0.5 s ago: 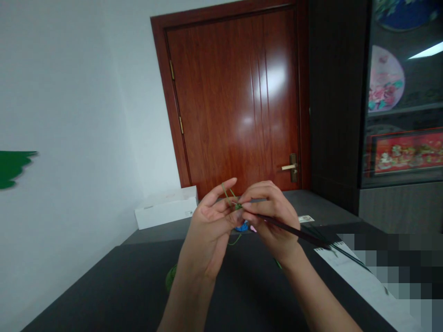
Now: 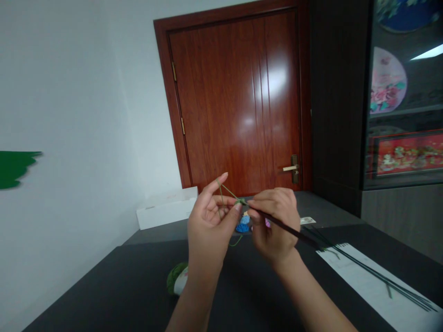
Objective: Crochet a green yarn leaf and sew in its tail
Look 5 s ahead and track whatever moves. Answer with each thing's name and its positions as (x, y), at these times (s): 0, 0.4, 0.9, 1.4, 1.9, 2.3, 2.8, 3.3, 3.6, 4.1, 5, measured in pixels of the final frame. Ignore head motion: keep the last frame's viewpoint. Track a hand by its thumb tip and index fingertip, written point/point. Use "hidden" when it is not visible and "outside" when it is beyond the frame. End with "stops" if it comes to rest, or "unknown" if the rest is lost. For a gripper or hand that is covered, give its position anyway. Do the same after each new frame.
dark-handled crochet hook: (278, 222) (265, 192) (278, 239) (283, 192) (267, 193) (281, 237) (286, 194) (259, 196) (261, 195) (286, 212) (264, 194)
green crocheted yarn leaf: (242, 202) (249, 210) (250, 207) (253, 215) (249, 212) (247, 204) (249, 214) (248, 211) (248, 206) (250, 214) (250, 210)
left hand: (244, 204)/(224, 175) (253, 212)/(237, 183) (253, 209)/(236, 178) (253, 216)/(251, 185) (254, 211)/(231, 175) (252, 206)/(232, 177) (252, 213)/(239, 179) (251, 209)/(236, 178) (250, 205)/(227, 172) (254, 214)/(244, 184) (258, 212)/(231, 172)
right hand: (247, 209)/(245, 209) (259, 186)/(260, 201) (249, 210)/(253, 214) (283, 189)/(277, 196) (260, 189)/(259, 205) (251, 208)/(252, 213) (279, 194)/(275, 199) (253, 191)/(254, 206) (256, 187)/(260, 203) (261, 209)/(262, 211) (255, 187)/(259, 205)

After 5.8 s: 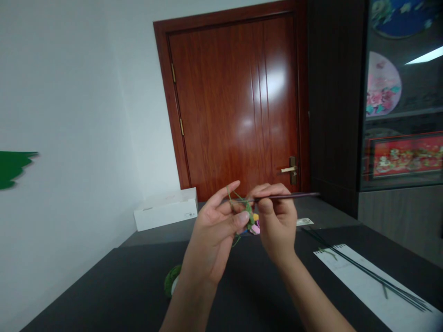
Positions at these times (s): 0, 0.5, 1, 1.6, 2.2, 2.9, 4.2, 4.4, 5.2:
dark-handled crochet hook: (276, 197) (266, 192) (279, 218) (283, 191) (268, 195) (275, 188) (285, 189) stops
green crocheted yarn leaf: (249, 212) (248, 215) (242, 202) (245, 220) (247, 211) (245, 209) stops
left hand: (252, 214)/(239, 184) (251, 213)/(240, 181) (250, 206)/(227, 173) (249, 219)/(241, 180) (254, 210)/(230, 171) (247, 210)/(232, 180) stops
right hand: (262, 197)/(260, 200) (262, 182)/(263, 197) (246, 202)/(251, 204) (279, 189)/(274, 198) (251, 199)/(256, 198) (270, 189)/(268, 192) (275, 192)/(274, 194) (273, 194)/(274, 194) (271, 196)/(271, 197)

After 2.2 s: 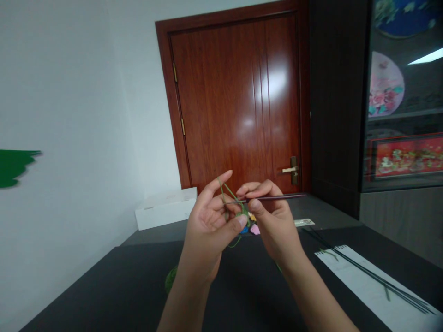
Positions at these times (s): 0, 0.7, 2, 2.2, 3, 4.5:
dark-handled crochet hook: (267, 198) (274, 191) (284, 192) (287, 193) (286, 195) (274, 197)
left hand: (252, 214)/(229, 173) (246, 213)/(231, 182) (247, 211)/(231, 184) (248, 212)/(232, 183) (247, 212)/(231, 184) (243, 211)/(223, 175)
right hand: (249, 202)/(255, 201) (269, 192)/(267, 195) (274, 195)/(273, 197) (272, 197)/(272, 198) (270, 199)/(270, 201) (269, 192)/(266, 203)

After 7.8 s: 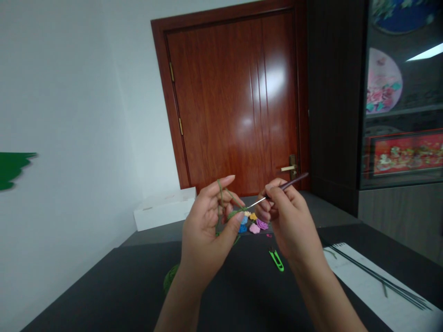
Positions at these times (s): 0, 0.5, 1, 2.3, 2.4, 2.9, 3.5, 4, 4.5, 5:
dark-handled crochet hook: (276, 192) (273, 192) (261, 196) (269, 193) (265, 195) (265, 196) (260, 197) (267, 193) (276, 191) (283, 214)
green crocheted yarn leaf: (234, 214) (236, 214) (238, 214) (245, 205) (245, 206) (249, 214) (248, 212) (244, 210) (242, 211) (237, 208)
left hand: (243, 214)/(234, 179) (245, 211)/(231, 178) (246, 211)/(230, 177) (245, 208)/(220, 175) (247, 209)/(217, 174) (253, 218)/(225, 178) (250, 216)/(222, 179) (247, 212)/(220, 180) (244, 210)/(219, 180) (242, 208)/(215, 180)
right hand: (264, 184)/(272, 197) (261, 186)/(271, 201) (253, 188)/(259, 204) (251, 193)/(254, 194) (250, 193)/(254, 196) (250, 198)/(252, 199) (253, 195)/(252, 198) (261, 193)/(258, 196) (262, 194)/(262, 196) (253, 212)/(251, 214)

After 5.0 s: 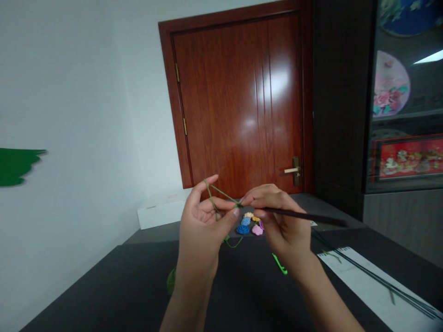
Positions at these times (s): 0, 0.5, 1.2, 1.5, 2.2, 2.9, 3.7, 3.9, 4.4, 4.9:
dark-handled crochet hook: (287, 213) (288, 240) (269, 234) (282, 213) (271, 198) (279, 193) (289, 207) (288, 191) (261, 196) (281, 250)
green crocheted yarn leaf: (238, 207) (237, 204) (240, 201) (238, 202) (244, 204) (251, 219) (254, 216) (251, 218) (246, 217) (248, 210)
left hand: (244, 206)/(217, 177) (249, 209)/(220, 176) (246, 202)/(195, 163) (241, 202)/(198, 163) (246, 204)/(207, 164) (251, 221)/(229, 170) (254, 218)/(238, 177) (249, 219)/(237, 173) (250, 211)/(216, 166) (253, 212)/(220, 168)
right hand: (255, 210)/(253, 212) (249, 218)/(249, 221) (244, 209)/(241, 212) (253, 206)/(250, 208) (253, 195)/(261, 201) (280, 189)/(273, 197) (271, 208)/(270, 210) (285, 190)/(278, 198) (255, 192)/(252, 207) (249, 211)/(251, 216)

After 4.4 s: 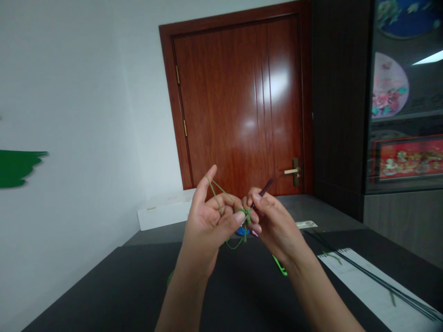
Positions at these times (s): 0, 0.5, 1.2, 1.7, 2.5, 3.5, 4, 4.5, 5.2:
dark-handled crochet hook: (259, 196) (278, 249) (258, 199) (272, 252) (272, 195) (283, 188) (288, 230) (282, 215) (284, 213)
green crocheted yarn leaf: (245, 217) (246, 211) (244, 217) (246, 211) (253, 215) (244, 209) (237, 208) (238, 206) (236, 201)
left hand: (248, 212)/(216, 168) (251, 212)/(220, 170) (244, 213)/(224, 171) (249, 213)/(222, 173) (254, 214)/(226, 174) (246, 208)/(223, 180) (243, 207)/(222, 181) (245, 208)/(222, 179) (238, 201)/(211, 171)
right hand: (253, 193)/(250, 207) (248, 211)/(249, 216) (252, 191)/(254, 209) (249, 212)/(244, 216) (259, 196)/(258, 199) (271, 190)/(267, 193) (251, 219)/(247, 224) (250, 211)/(250, 211) (254, 204)/(252, 205)

